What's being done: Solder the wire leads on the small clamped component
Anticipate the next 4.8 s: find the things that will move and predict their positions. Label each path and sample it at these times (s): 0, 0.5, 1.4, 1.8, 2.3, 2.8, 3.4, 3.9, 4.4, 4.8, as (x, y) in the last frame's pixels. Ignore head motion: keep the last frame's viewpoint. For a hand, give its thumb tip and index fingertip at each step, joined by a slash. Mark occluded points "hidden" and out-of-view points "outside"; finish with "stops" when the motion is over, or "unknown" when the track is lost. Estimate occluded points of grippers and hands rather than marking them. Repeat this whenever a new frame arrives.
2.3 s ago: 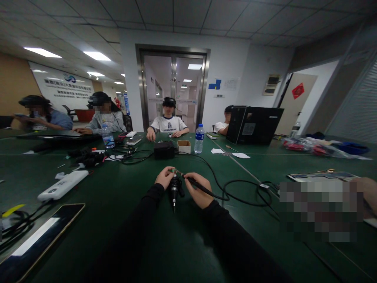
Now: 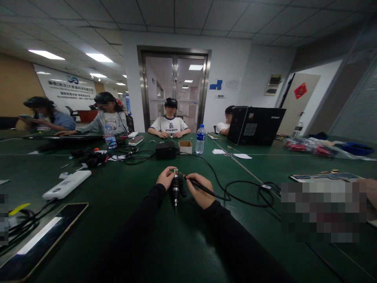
black and silver cylindrical clamped component: (176, 187) (176, 187) (176, 187) (177, 189) (176, 180) (146, 180) (107, 173) (104, 173) (101, 174) (101, 174)
left hand: (176, 174)/(177, 169) (176, 175)/(177, 169) (175, 173)/(176, 171) (179, 172)/(176, 175) (187, 193)/(179, 176) (148, 184)/(145, 171) (109, 175)/(104, 168) unknown
right hand: (189, 181)/(186, 179) (188, 181)/(185, 180) (191, 179)/(188, 179) (194, 178)/(191, 177) stops

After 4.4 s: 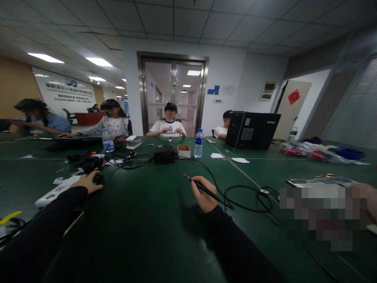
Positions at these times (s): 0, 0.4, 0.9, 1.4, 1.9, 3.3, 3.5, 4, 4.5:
black and silver cylindrical clamped component: (98, 179) (97, 180) (97, 180) (105, 179) (135, 180) (169, 196) (169, 196) (171, 199) (174, 199)
left hand: (101, 182)/(97, 173) (100, 183)/(98, 174) (101, 183)/(97, 174) (109, 184)/(104, 173) (138, 186)/(136, 174) (171, 178)/(168, 186) (171, 182)/(168, 186) (174, 184)/(171, 188) (176, 184)/(173, 184)

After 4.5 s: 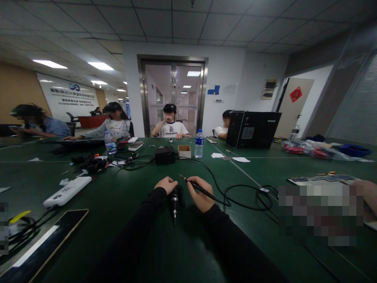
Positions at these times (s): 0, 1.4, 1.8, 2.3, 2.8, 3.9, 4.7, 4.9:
right hand: (190, 183)/(187, 182) (188, 187)/(183, 186) (188, 188)/(183, 187) stops

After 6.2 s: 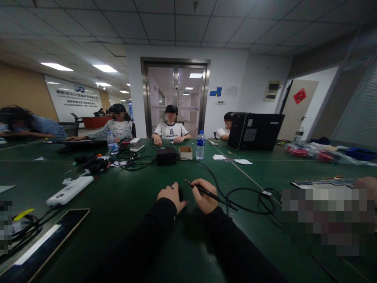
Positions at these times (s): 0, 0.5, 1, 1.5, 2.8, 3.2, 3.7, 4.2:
black and silver cylindrical clamped component: (180, 194) (177, 188) (178, 188) hidden hidden (140, 181) (176, 193) hidden
left hand: (187, 199)/(175, 184) (187, 205)/(181, 182) (184, 208)/(182, 185) (156, 190)/(156, 175) unknown

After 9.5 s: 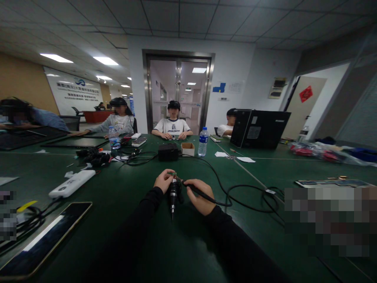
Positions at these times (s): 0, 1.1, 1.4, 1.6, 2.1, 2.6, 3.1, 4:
left hand: (174, 177)/(174, 173) (174, 178)/(175, 173) (173, 178)/(175, 173) (173, 178)/(175, 173) (174, 177)/(174, 173) (172, 175)/(174, 174) (171, 176)/(172, 176) (181, 199)/(176, 178)
right hand: (189, 188)/(184, 185) (189, 188)/(184, 185) (190, 188)/(184, 185) (189, 188)/(184, 185) (190, 187)/(185, 185) (192, 186)/(188, 184) (193, 186)/(188, 183) (195, 183)/(191, 181)

